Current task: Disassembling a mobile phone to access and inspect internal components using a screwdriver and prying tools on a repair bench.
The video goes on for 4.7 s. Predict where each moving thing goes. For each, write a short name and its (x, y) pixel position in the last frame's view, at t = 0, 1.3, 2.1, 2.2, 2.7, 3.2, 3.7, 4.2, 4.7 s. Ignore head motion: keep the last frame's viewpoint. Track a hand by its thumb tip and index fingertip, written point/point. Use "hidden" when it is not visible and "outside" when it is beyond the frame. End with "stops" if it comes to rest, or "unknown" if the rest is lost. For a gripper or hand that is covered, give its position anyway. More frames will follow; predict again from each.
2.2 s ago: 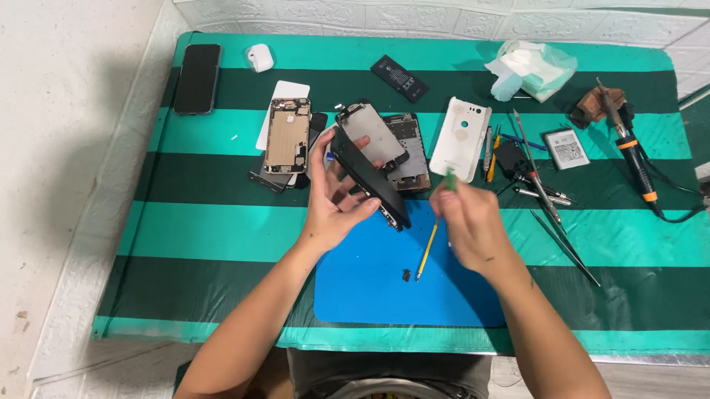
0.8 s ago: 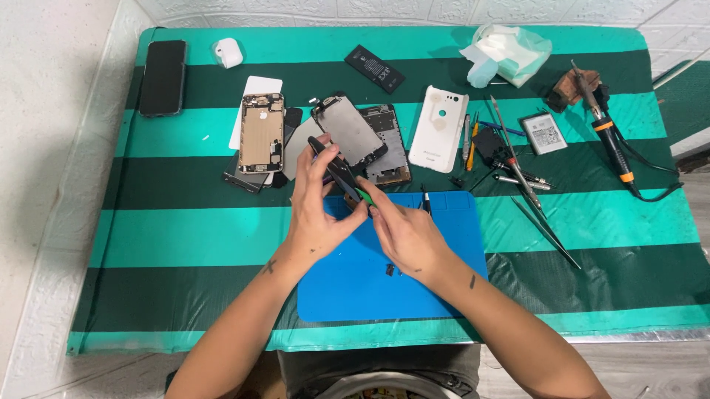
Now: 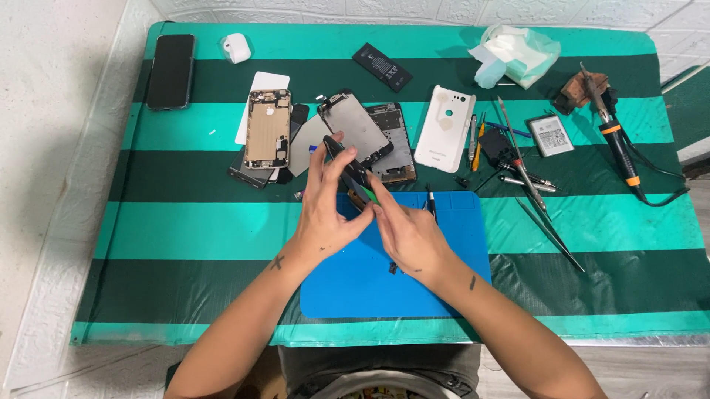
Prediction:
Samsung phone body: (351, 177) (352, 171) (351, 172) (351, 174) (359, 179) (349, 177) (374, 203) (370, 212) (369, 218)
black phone back cover: (355, 175) (360, 169) (357, 171) (357, 172) (365, 177) (354, 175) (380, 200) (377, 211) (375, 217)
green plastic pry tool: (369, 195) (378, 197) (374, 196) (374, 198) (375, 200) (384, 190) (405, 190) (396, 201) (404, 200)
left hand: (370, 199)/(353, 147) (368, 195)/(354, 153) (362, 195)/(350, 148) (367, 194)/(356, 149) (374, 198)/(370, 163) (368, 194)/(350, 147) (371, 232)/(367, 151) (374, 257)/(384, 176) (370, 261)/(380, 187)
right hand: (383, 209)/(369, 177) (384, 208)/(372, 174) (384, 208)/(369, 179) (383, 208)/(369, 181) (384, 211)/(372, 180) (391, 198)/(374, 191) (355, 228)/(382, 198) (356, 253)/(374, 208) (362, 249)/(397, 220)

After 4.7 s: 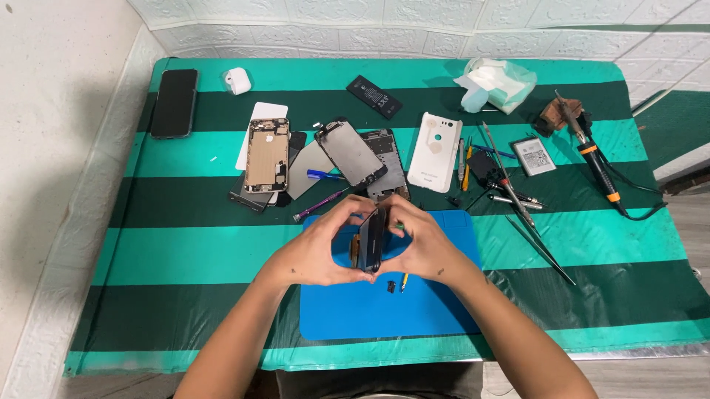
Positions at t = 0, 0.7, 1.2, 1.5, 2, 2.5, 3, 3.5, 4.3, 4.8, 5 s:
Samsung phone body: (368, 238) (366, 229) (370, 234) (378, 233) (360, 220) (340, 212) (339, 205) (351, 208) (345, 204) stops
black phone back cover: (375, 237) (372, 228) (383, 235) (388, 232) (387, 217) (426, 203) (420, 201) (392, 181) stops
green plastic pry tool: (402, 220) (415, 218) (410, 205) (407, 198) (433, 190) (462, 166) (442, 177) (397, 219) (407, 208) (446, 193) (450, 193)
left hand: (371, 280)/(379, 208) (372, 267)/(367, 191) (393, 281)/(380, 189) (391, 243)/(377, 181) (367, 227)/(344, 174) (306, 189)/(368, 177) (304, 182)/(361, 171) (324, 181)/(361, 172) (321, 199)/(359, 174) (309, 182)/(356, 170) (304, 178)/(366, 173)
right hand: (362, 270)/(396, 240) (371, 267)/(411, 233) (394, 203)/(392, 223) (398, 193)/(398, 226) (426, 186)/(420, 215) (444, 167)/(452, 192) (431, 186)/(450, 195) (360, 244)/(397, 237) (375, 226)/(404, 234) (410, 199)/(439, 217) (423, 190)/(444, 211)

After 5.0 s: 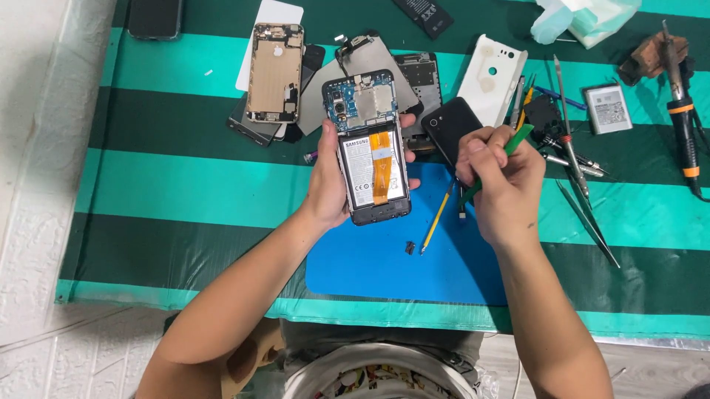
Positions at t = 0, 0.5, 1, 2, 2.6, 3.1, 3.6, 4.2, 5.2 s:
Samsung phone body: (368, 147) (373, 155) (381, 165) (385, 172) (388, 177) (383, 168) (378, 159) (361, 146) (366, 141)
black phone back cover: (455, 127) (455, 127) (455, 127) (455, 127) (455, 127) (455, 127) (455, 127) (461, 141) (463, 119)
green plastic pry tool: (508, 147) (481, 160) (465, 174) (469, 198) (453, 221) (435, 231) (425, 245) (480, 154) (486, 149)
left hand: (321, 109)/(401, 110) (326, 116)/(411, 121) (347, 119)/(419, 134) (333, 133)/(423, 154) (356, 123)/(392, 142) (356, 113)/(412, 131) (335, 103)/(421, 136) (319, 100)/(390, 109) (383, 148)/(380, 111)
right hand: (472, 139)/(496, 170) (427, 171)/(468, 191) (408, 188)/(455, 202) (413, 192)/(443, 199) (416, 204)/(408, 165) (403, 209)/(385, 181) (397, 220)/(376, 208) (455, 180)/(483, 150) (454, 154)/(485, 134)

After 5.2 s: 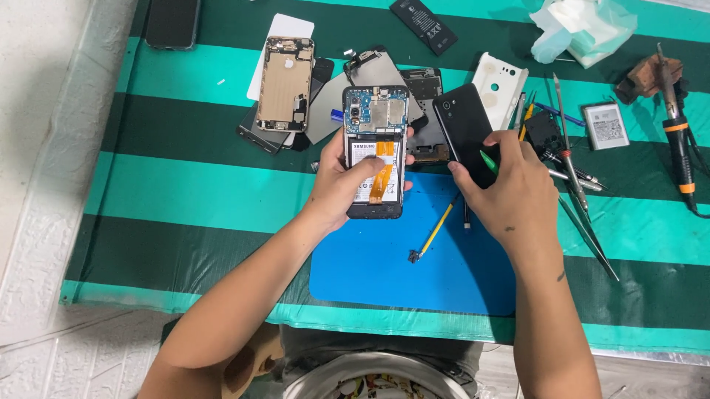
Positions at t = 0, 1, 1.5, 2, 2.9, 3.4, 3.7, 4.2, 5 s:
Samsung phone body: (375, 152) (391, 172) (388, 164) (367, 153) (393, 162) (494, 61) (471, 34) (462, 50) (462, 50)
black phone back cover: (469, 133) (420, 153) (396, 159) (368, 149) hidden hidden hidden hidden hidden
green plastic pry tool: (489, 162) (440, 176) (416, 190) (385, 216) (481, 172) (561, 69) (513, 28) (402, 90) (506, 177)
phone screen assembly with silver backplate: (379, 72) (379, 72) (379, 72) (379, 72) (379, 72) (379, 72) (379, 72) (377, 91) (453, 192)
left hand: (391, 159)/(389, 124) (391, 170)/(387, 119) (388, 152)/(369, 95) (355, 136)/(322, 89) (361, 132)/(359, 112) (396, 185)/(396, 185) (385, 189)/(389, 190) (387, 188)/(392, 183) (317, 118)/(284, 89)
right hand: (458, 166)/(489, 147) (396, 184)/(434, 139) (376, 211)/(407, 148) (363, 221)/(374, 164) (435, 172)/(436, 137) (527, 69)/(539, 98) (493, 33)/(525, 56) (387, 115)/(408, 85) (475, 187)/(474, 178)

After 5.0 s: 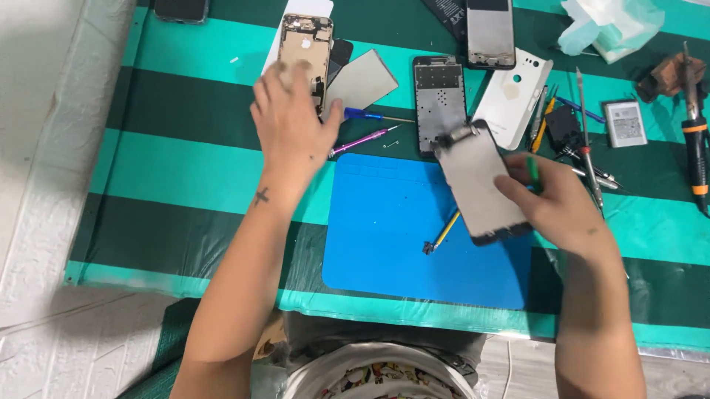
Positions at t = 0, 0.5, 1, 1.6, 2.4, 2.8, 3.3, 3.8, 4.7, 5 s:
green plastic pry tool: (532, 170) (545, 157) (492, 77) (548, 203) (534, 159) stops
phone screen assembly with silver backplate: (481, 183) (483, 164) (446, 96) (447, 106) stops
gold iPhone rear housing: (303, 64) (290, 68) (376, 207) (386, 212) (426, 229) (416, 231) (417, 229) (417, 228) (421, 220) (420, 216)
black screwdriver with blue cap: (483, 198) (483, 198) (483, 198) (483, 198) (497, 188) (485, 213) (465, 233) (512, 188) (490, 166) (478, 165)
left hand: (337, 100)/(305, 67) (305, 108)/(271, 76) (389, 249)/(369, 228) (400, 259)/(396, 225) (412, 240)/(390, 188) (399, 222)/(395, 178) (401, 201)/(397, 185) (404, 184)/(401, 186) (409, 186)/(408, 182) (398, 158)/(404, 160)
right hand: (499, 178)/(496, 169) (499, 159)/(498, 160) (458, 86)/(464, 89) (540, 213)/(549, 185) (501, 201)/(506, 196) (502, 217)/(486, 211) (480, 234)/(468, 231) (522, 197)/(517, 193) (488, 170)/(482, 165) (477, 170)/(472, 168)

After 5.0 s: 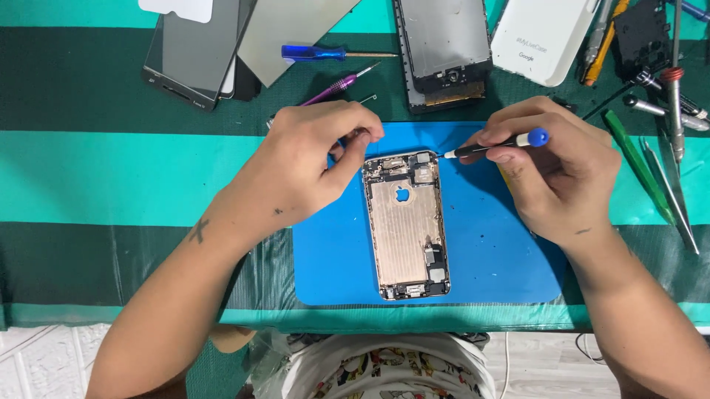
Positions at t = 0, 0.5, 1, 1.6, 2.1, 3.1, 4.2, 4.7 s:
gold iPhone rear housing: (406, 225) (403, 225) (402, 224) (405, 224) (425, 227) (447, 261) (434, 230) (433, 231)
black screwdriver with blue cap: (496, 145) (466, 161) (425, 173) (427, 172) (469, 169) (554, 225) (636, 181) (606, 172)
left hand: (367, 137)/(379, 138) (371, 153)/(377, 148) (361, 171)/(377, 157) (362, 201)/(378, 152) (385, 196)/(391, 160) (422, 235)/(424, 196) (391, 193)/(393, 152) (394, 195)/(396, 154)
right hand: (493, 152)/(486, 141) (459, 167)/(460, 152) (429, 188)/(429, 167) (434, 184)/(432, 163) (476, 174)/(475, 157) (577, 246)/(583, 222) (669, 193)/(679, 174) (629, 187)/(631, 166)

